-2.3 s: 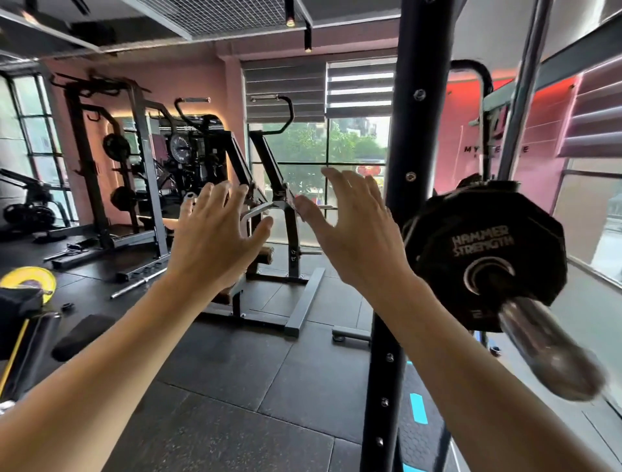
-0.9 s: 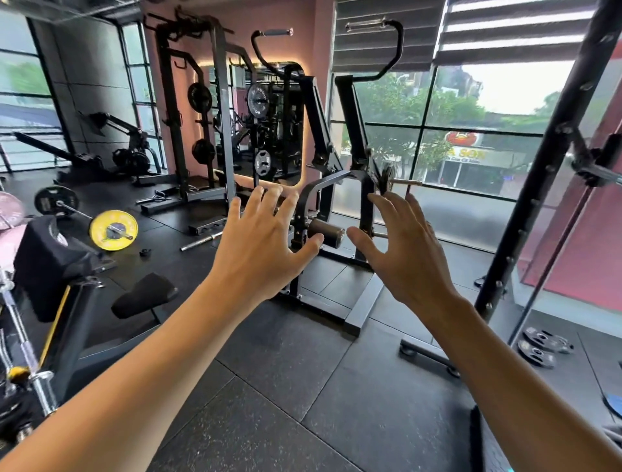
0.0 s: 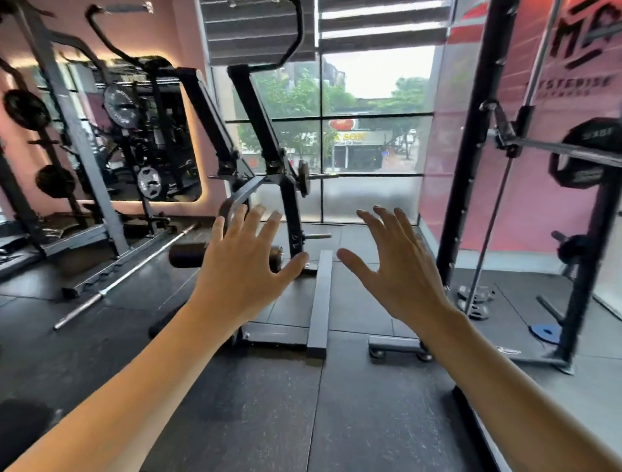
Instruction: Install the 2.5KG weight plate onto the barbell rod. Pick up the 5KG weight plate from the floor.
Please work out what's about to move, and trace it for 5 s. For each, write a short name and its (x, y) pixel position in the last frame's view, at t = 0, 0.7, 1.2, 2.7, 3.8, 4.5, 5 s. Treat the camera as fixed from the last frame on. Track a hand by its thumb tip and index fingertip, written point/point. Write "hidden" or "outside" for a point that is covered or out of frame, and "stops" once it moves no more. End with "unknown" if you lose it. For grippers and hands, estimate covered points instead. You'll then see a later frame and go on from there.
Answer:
left hand: (304, 250)/(275, 210) (357, 176)/(343, 162) (342, 161)/(334, 153) (384, 169)/(380, 166) (443, 174)/(447, 174) (485, 198)/(489, 201) (483, 251)/(484, 253)
right hand: (344, 248)/(361, 211) (378, 173)/(390, 161) (356, 159)/(366, 151) (389, 169)/(397, 168) (449, 178)/(461, 180) (489, 200)/(500, 206) (488, 250)/(498, 258)

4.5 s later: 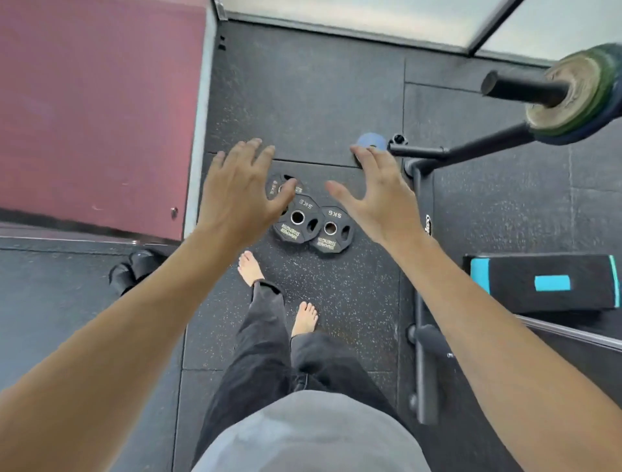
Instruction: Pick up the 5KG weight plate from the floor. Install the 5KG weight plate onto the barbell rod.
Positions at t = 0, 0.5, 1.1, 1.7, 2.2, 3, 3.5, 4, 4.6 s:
black 5KG weight plate: (297, 218) (297, 218) (297, 215) (300, 213) (321, 140) hidden hidden hidden hidden
left hand: (291, 174)/(266, 145) (290, 192)/(280, 185) (295, 225)/(269, 217) (294, 218)/(275, 216) (312, 116)/(291, 120) unknown
right hand: (329, 175)/(354, 145) (305, 186)/(323, 175) (297, 216)/(310, 194) (305, 215)/(318, 192) (330, 142)/(363, 124) unknown

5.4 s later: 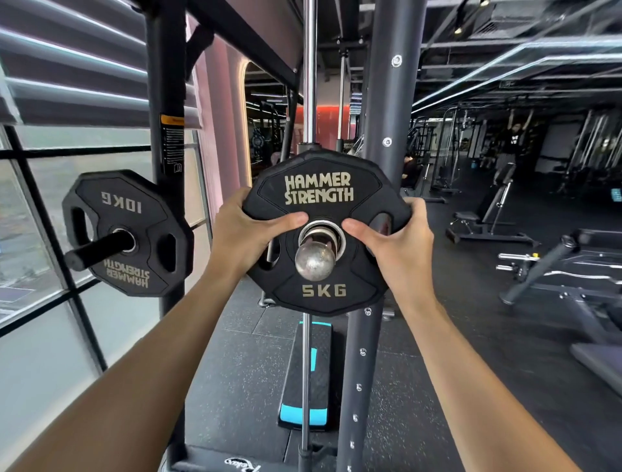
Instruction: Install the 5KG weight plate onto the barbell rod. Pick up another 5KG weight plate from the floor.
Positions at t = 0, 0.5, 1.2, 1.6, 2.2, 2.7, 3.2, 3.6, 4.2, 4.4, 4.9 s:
black 5KG weight plate: (322, 236) (331, 210) (333, 202) stops
left hand: (303, 220)/(276, 196) (315, 202)/(294, 178) (313, 191)/(273, 167) (278, 187)/(246, 162) (13, 382)/outside outside outside outside outside outside outside
right hand: (344, 221)/(386, 203) (348, 201)/(379, 174) (356, 182)/(384, 169) (305, 179)/(318, 155) (35, 346)/(81, 259) outside outside outside outside outside outside

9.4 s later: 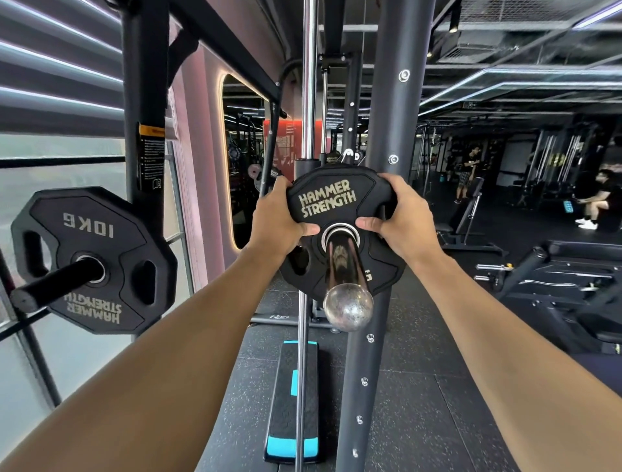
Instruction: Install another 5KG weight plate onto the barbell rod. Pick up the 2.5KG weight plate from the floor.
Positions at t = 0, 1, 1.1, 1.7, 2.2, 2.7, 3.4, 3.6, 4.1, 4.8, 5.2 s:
left hand: (318, 233)/(292, 201) (302, 196)/(280, 168) (292, 182)/(269, 157) outside outside outside outside outside outside outside outside
right hand: (356, 223)/(378, 177) (329, 192)/(354, 153) (309, 181)/(331, 146) outside/(23, 262) outside outside outside outside outside outside outside

